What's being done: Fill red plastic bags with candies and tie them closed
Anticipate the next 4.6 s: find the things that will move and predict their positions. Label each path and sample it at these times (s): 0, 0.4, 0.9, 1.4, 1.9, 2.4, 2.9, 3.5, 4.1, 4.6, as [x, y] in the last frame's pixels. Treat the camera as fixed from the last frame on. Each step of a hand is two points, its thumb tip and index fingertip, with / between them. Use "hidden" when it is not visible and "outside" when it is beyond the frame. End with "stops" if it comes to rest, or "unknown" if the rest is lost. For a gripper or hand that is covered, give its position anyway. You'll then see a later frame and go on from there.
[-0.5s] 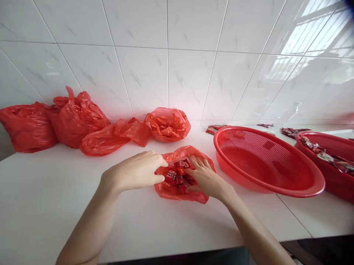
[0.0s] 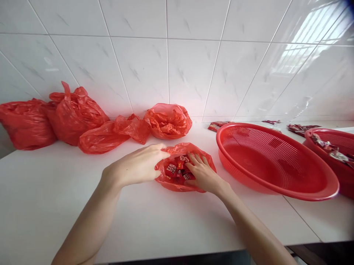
red candy with white label: hidden hidden [182, 172] [178, 169] [177, 168] [179, 165] [179, 163] [179, 163] [179, 170] [179, 165]
left hand: [159, 167]/[166, 166] [180, 173]/[178, 184] [177, 174]/[173, 174] [184, 173]/[184, 162] [181, 169]/[185, 165] [174, 162]/[177, 163] [173, 164]/[178, 160] [178, 166]/[181, 162] [177, 166]/[180, 165] [174, 164]/[177, 160]
right hand: [186, 182]/[185, 166] [189, 174]/[185, 172] [191, 174]/[187, 176] [186, 170]/[180, 169] [183, 169]/[182, 169] [183, 168]/[188, 172] [189, 161]/[184, 159] [185, 165]/[186, 157] [182, 170]/[180, 168] [182, 168]/[178, 168]

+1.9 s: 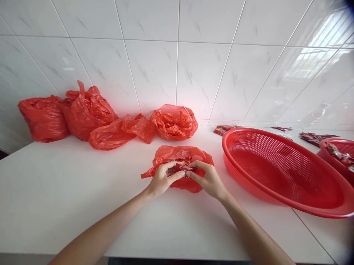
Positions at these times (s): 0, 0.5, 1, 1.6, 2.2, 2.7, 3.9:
left hand: [185, 171]/[189, 167] [178, 163]/[181, 165] [177, 165]/[182, 162] [182, 168]/[186, 164] [181, 168]/[184, 166] [178, 166]/[181, 162] [179, 165]/[183, 167]
right hand: [187, 171]/[186, 170] [187, 170]/[192, 175] [194, 164]/[188, 161] [190, 167]/[191, 159] [186, 172]/[184, 170] [186, 170]/[182, 170] [188, 170]/[180, 170]

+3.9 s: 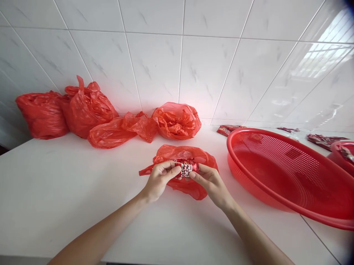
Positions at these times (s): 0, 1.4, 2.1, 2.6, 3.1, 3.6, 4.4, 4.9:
red plastic bag: [184, 170] [183, 165] [179, 160] [178, 161] [178, 160] [176, 163] [182, 166] [185, 154]
red candy with white label: [186, 169] [179, 174] hidden hidden hidden hidden hidden hidden
left hand: [182, 167]/[186, 169] [178, 177]/[185, 172] [168, 161]/[166, 157] [168, 161]/[169, 151] [185, 256]/outside [149, 170]/[146, 151] [161, 157]/[160, 146] [166, 128]/[167, 118]
right hand: [192, 173]/[184, 171] [193, 183]/[182, 167] [190, 176]/[190, 163] [189, 176]/[188, 171] [192, 174]/[189, 171] [199, 167]/[198, 160] [209, 180]/[196, 166] [211, 135]/[211, 130]

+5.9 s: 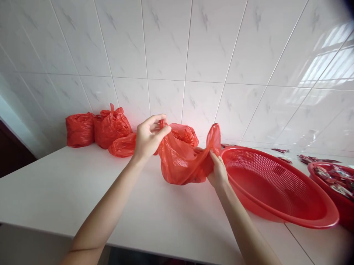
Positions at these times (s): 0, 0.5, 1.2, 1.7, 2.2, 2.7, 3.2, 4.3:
left hand: [172, 128]/[169, 119] [162, 160]/[150, 139] [173, 142]/[163, 151] [169, 156]/[172, 150] [169, 162]/[172, 165] [172, 156]/[172, 146] [180, 133]/[180, 129] [177, 133]/[176, 136]
right hand: [210, 148]/[199, 149] [209, 154]/[201, 153] [213, 153]/[211, 154] [214, 154]/[209, 152] [220, 152]/[213, 150] [215, 152]/[209, 151] [210, 155]/[207, 152] [216, 153]/[213, 158]

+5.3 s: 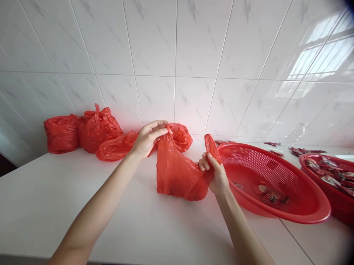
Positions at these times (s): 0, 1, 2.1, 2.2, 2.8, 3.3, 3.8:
red plastic bag: [181, 174] [182, 179] [179, 179] [179, 179] [182, 175] [172, 169] [177, 172]
left hand: [168, 130]/[169, 125] [189, 145]/[196, 142] [187, 146]/[188, 156] [187, 146]/[190, 157] [174, 149]/[173, 146] [164, 149]/[164, 147] [192, 161]/[195, 159]
right hand: [209, 153]/[206, 158] [189, 157]/[189, 169] [190, 163]/[191, 155] [191, 162]/[189, 155] [202, 159]/[195, 160] [198, 161]/[194, 165] [193, 164]/[191, 159]

